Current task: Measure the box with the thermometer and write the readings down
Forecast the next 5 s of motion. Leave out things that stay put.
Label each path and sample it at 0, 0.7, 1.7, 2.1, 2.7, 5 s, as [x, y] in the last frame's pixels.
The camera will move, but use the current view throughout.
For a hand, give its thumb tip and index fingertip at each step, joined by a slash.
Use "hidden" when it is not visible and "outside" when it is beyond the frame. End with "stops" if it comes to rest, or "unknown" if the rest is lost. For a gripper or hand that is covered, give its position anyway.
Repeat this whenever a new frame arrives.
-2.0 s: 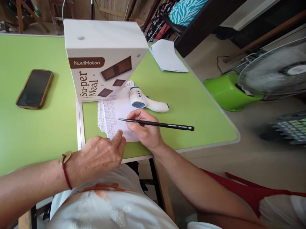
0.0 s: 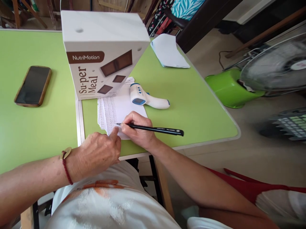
white and blue infrared thermometer: [147, 99] [147, 99] [147, 99] [147, 99] [147, 99] [128, 98]
right hand: [122, 124]/[126, 128] [123, 124]/[127, 128] [124, 123]/[128, 127] [125, 123]/[128, 127] [124, 122]/[128, 127] [116, 107]/[112, 105]

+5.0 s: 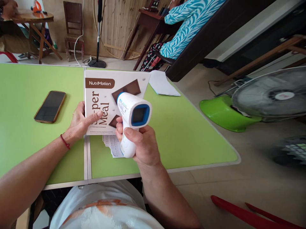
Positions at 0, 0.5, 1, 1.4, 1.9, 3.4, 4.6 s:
white and blue infrared thermometer: [131, 122] [131, 122] [132, 121] [150, 119] [148, 124] stops
black pen: hidden hidden hidden [137, 150] [137, 150] [157, 152] [156, 152]
right hand: [122, 129]/[119, 127] [122, 127]/[118, 127] [125, 129]/[120, 129] [144, 126]/[149, 115] [141, 132]/[143, 127] [130, 142]/[131, 146] [130, 142]/[132, 147]

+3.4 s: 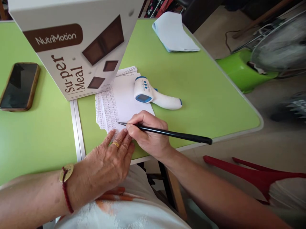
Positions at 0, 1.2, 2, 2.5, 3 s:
left hand: [130, 169]/[133, 141] [126, 158]/[134, 142] [126, 159]/[134, 142] [124, 155]/[133, 144] [123, 155]/[134, 143]

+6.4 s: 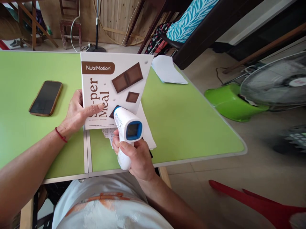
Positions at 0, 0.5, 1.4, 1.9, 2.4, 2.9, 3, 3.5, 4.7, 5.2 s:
white and blue infrared thermometer: [127, 134] [142, 126] [152, 112] stops
black pen: [151, 153] [151, 153] [151, 153] [159, 129] [163, 148] [161, 146] [160, 147] [157, 146] [159, 146] [161, 145]
right hand: [120, 143]/[116, 143] [137, 138]/[132, 137] [137, 129]/[141, 123] [145, 131]/[150, 113] [132, 137]/[133, 136] [133, 136]/[134, 141] [133, 136]/[134, 141] [131, 136]/[132, 141] [132, 137]/[134, 141] [133, 136]/[135, 141]

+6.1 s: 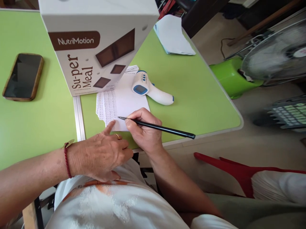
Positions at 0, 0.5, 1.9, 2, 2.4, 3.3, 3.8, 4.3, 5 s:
white NutriMotion Super Meal box: [97, 45] [97, 45] [97, 45] [97, 45] [96, 49] [103, 62] [104, 61] [102, 54] [88, 50]
white and blue infrared thermometer: [150, 90] [150, 90] [150, 90] [143, 87] [153, 106] [119, 120] [120, 119] [131, 110] [145, 93]
black pen: [156, 127] [158, 127] [124, 125] stops
right hand: [128, 119]/[130, 124] [129, 119]/[131, 125] [143, 98]/[146, 83] [144, 98]/[145, 85] [135, 123]/[132, 115] [115, 132]/[110, 131] [115, 132]/[110, 133] [127, 124]/[119, 116] [137, 105]/[137, 103]

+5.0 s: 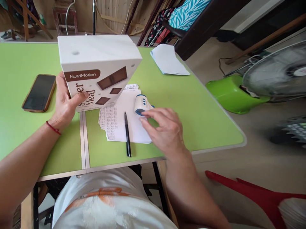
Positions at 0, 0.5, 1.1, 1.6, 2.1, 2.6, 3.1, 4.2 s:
white NutriMotion Super Meal box: [98, 74] [103, 72] [100, 75] [108, 72] stops
black pen: [128, 134] [146, 120] [131, 143] [130, 143] [133, 142] [157, 134] [157, 137] [151, 139]
left hand: [89, 93]/[76, 72] [115, 127]/[103, 104] [99, 103]/[71, 63] [98, 99]/[87, 65] unknown
right hand: [140, 119]/[139, 116] [148, 117]/[141, 108] [116, 142]/[125, 136] [116, 144]/[122, 139] [119, 146]/[122, 137] [136, 123]/[129, 118] [125, 132]/[128, 134] [122, 133]/[126, 138]

